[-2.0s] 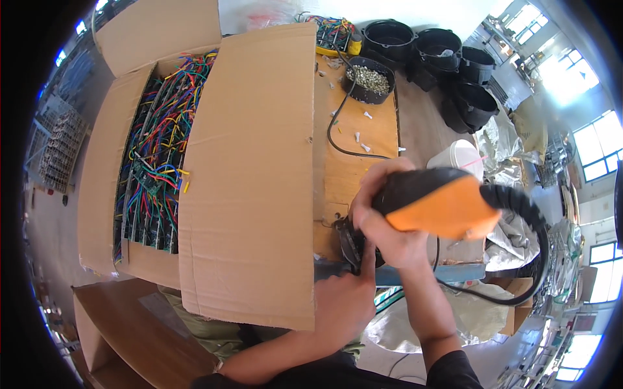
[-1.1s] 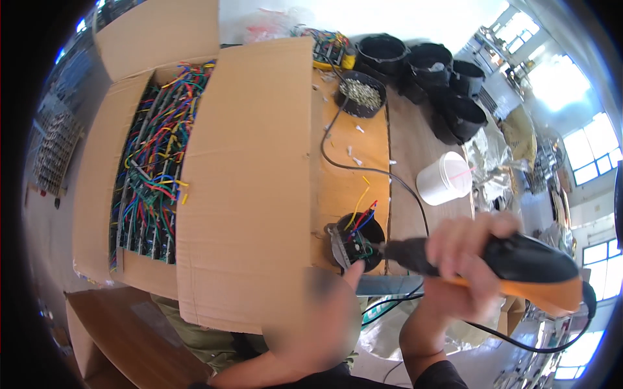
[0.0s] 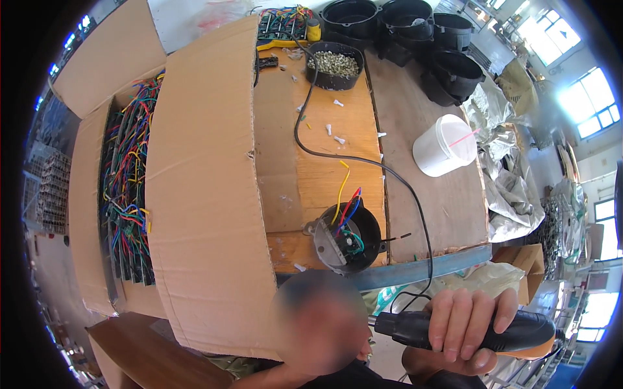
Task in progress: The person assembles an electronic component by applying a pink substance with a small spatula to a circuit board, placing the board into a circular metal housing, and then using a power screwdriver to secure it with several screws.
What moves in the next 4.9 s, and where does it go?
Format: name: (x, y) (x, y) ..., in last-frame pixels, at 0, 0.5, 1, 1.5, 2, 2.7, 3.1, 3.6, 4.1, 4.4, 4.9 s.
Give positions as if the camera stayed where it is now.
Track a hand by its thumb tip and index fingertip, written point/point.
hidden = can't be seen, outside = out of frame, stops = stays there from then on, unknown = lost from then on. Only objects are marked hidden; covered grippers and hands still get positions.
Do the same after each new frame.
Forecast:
orange and black power screwdriver: (462, 331) (467, 329) (455, 284) (419, 279) (420, 286) (418, 279) (402, 311) (406, 243) (375, 241) (383, 254) (416, 298)
left hand: (335, 305)/(347, 311) (347, 331)/(350, 326) (359, 291)/(304, 232) (359, 277)/(308, 218) (355, 275)/(309, 217) (351, 270)/(313, 221) (353, 271)/(314, 222) (360, 269)/(321, 218) (359, 266)/(319, 218) (362, 266)/(321, 218) (366, 258)/(326, 211)
right hand: (484, 356)/(504, 317) (520, 339)/(526, 303) (440, 295)/(473, 250) (374, 276)/(402, 244) (365, 277)/(388, 251) (362, 265)/(381, 234) (342, 286)/(349, 252) (371, 233)/(392, 190) (348, 228)/(354, 190) (346, 209)/(359, 177) (344, 192)/(353, 163)

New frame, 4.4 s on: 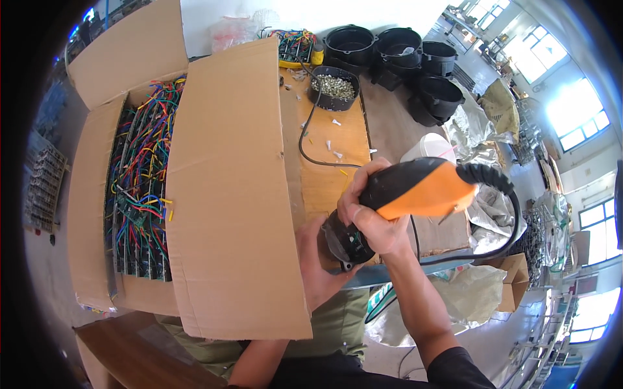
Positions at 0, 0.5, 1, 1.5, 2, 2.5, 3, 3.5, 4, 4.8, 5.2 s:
orange and black power screwdriver: (401, 194) (386, 184) (488, 311) hidden (229, 367) (367, 305) (448, 243) (442, 227) (442, 233) stops
round black metal housing with wired board: (347, 239) (341, 232) (389, 334) outside (192, 366) hidden hidden hidden hidden hidden hidden
green circuit board with colored wires and metal plate: hidden hidden hidden hidden hidden hidden hidden (73, 237) (401, 289) (384, 256) (398, 255)
left hand: (358, 262)/(325, 218) (361, 256)/(328, 214) (377, 347)/(357, 332) unknown
right hand: (351, 206)/(361, 180) (347, 194)/(355, 170) (428, 287)/(427, 256) unknown

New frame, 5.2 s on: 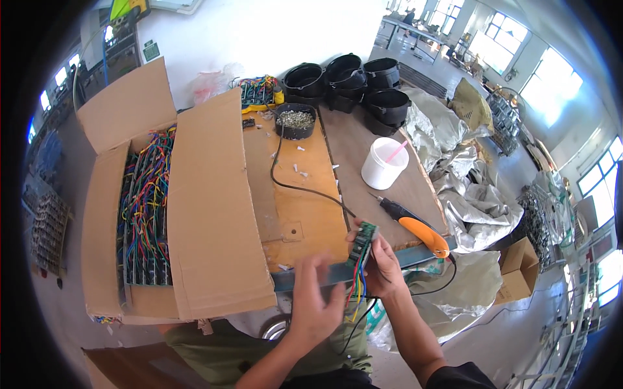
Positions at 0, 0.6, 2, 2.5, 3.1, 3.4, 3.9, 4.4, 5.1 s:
green circuit board with colored wires and metal plate: (363, 244) (362, 279) (368, 284) (347, 274) (328, 257) (335, 218) (343, 196) (358, 185) (347, 223)
small pink spatula: (396, 152) (396, 152) (396, 152) (396, 152) (389, 151) (410, 146) (418, 158) (402, 182) (385, 211)
left hand: (353, 285)/(333, 255) (327, 264)/(323, 261) (328, 253)/(324, 252) (346, 272)/(349, 255) (328, 238)/(334, 230) (323, 196)/(335, 201) (332, 180)/(346, 191) (350, 175)/(360, 185) (337, 202)/(354, 212)
right hand: (374, 240)/(354, 222) (373, 267)/(348, 257) (379, 273)/(358, 258) (375, 256)/(367, 239) (390, 141)/(397, 141) (431, 142)/(432, 145) (435, 165)/(432, 169) (425, 185)/(422, 189) (413, 211)/(410, 216)

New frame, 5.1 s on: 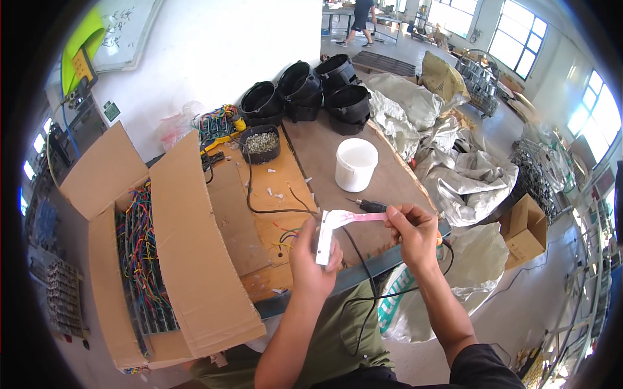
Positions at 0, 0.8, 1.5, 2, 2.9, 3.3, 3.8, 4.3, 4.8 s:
green circuit board with colored wires and metal plate: (323, 239) (302, 252) (296, 256) (302, 257) (304, 258) (298, 259) (305, 262) (305, 264) (317, 296)
small pink spatula: (360, 217) (340, 255) (335, 261) (343, 240) (340, 266) (332, 274) (387, 178) (372, 153) (372, 153)
left hand: (310, 221)/(327, 227) (287, 233)/(304, 237) (280, 237)/(295, 242) (289, 237)/(305, 241) (289, 239)/(307, 239) (284, 241)/(303, 238) (297, 245)/(316, 245) (289, 243)/(296, 238) (307, 273)/(314, 270)
right hand: (389, 210)/(388, 215) (370, 251)/(369, 259) (367, 256)/(365, 263) (377, 234)/(375, 240) (374, 251)/(371, 260) (367, 261)/(364, 269) (420, 178)/(412, 185) (445, 163)/(445, 164) (434, 303)/(436, 303)

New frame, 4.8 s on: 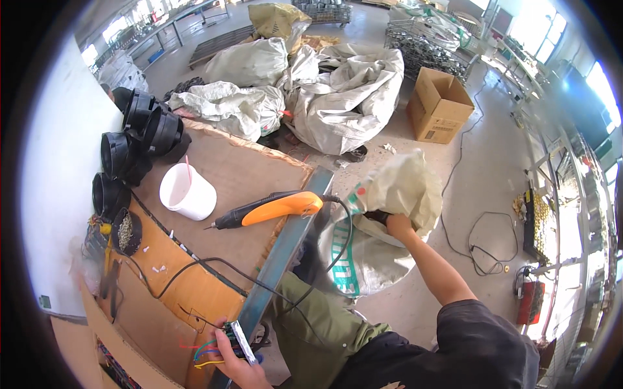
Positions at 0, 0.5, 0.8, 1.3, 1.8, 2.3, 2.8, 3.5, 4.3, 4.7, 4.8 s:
green circuit board with colored wires and metal plate: (238, 343) (251, 336) (246, 342) (193, 356) (184, 352) (189, 339) (184, 334) (186, 343) (200, 333) (187, 340) (192, 336)
round black metal housing: (380, 218) (389, 205) (396, 195) (219, 336) (220, 336) (222, 335) (224, 335) (209, 327) (216, 321) stops
left hand: (213, 333)/(220, 323) (229, 327)/(238, 320) (221, 329)/(231, 320) (177, 346)/(168, 337) (218, 337)/(164, 307) (222, 338)/(163, 299) (251, 343)/(193, 326) (238, 323)/(189, 341) (233, 324)/(199, 341) (244, 321)/(197, 346) (247, 322)/(198, 348)
right hand: (392, 229)/(394, 227) (392, 200)/(395, 197) (402, 194)/(405, 186) (248, 356)/(232, 354) (187, 367)/(131, 339) (181, 348)/(168, 343) (186, 316)/(180, 314) (196, 337)/(187, 339) (223, 343)/(204, 340) (199, 335)/(183, 325) (201, 328)/(190, 322)

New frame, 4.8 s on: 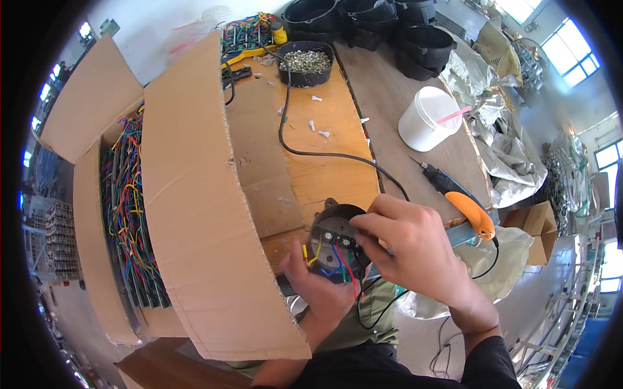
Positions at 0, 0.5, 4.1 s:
left hand: (366, 263)/(291, 243) (369, 275)/(286, 255) (292, 52)/(293, 50)

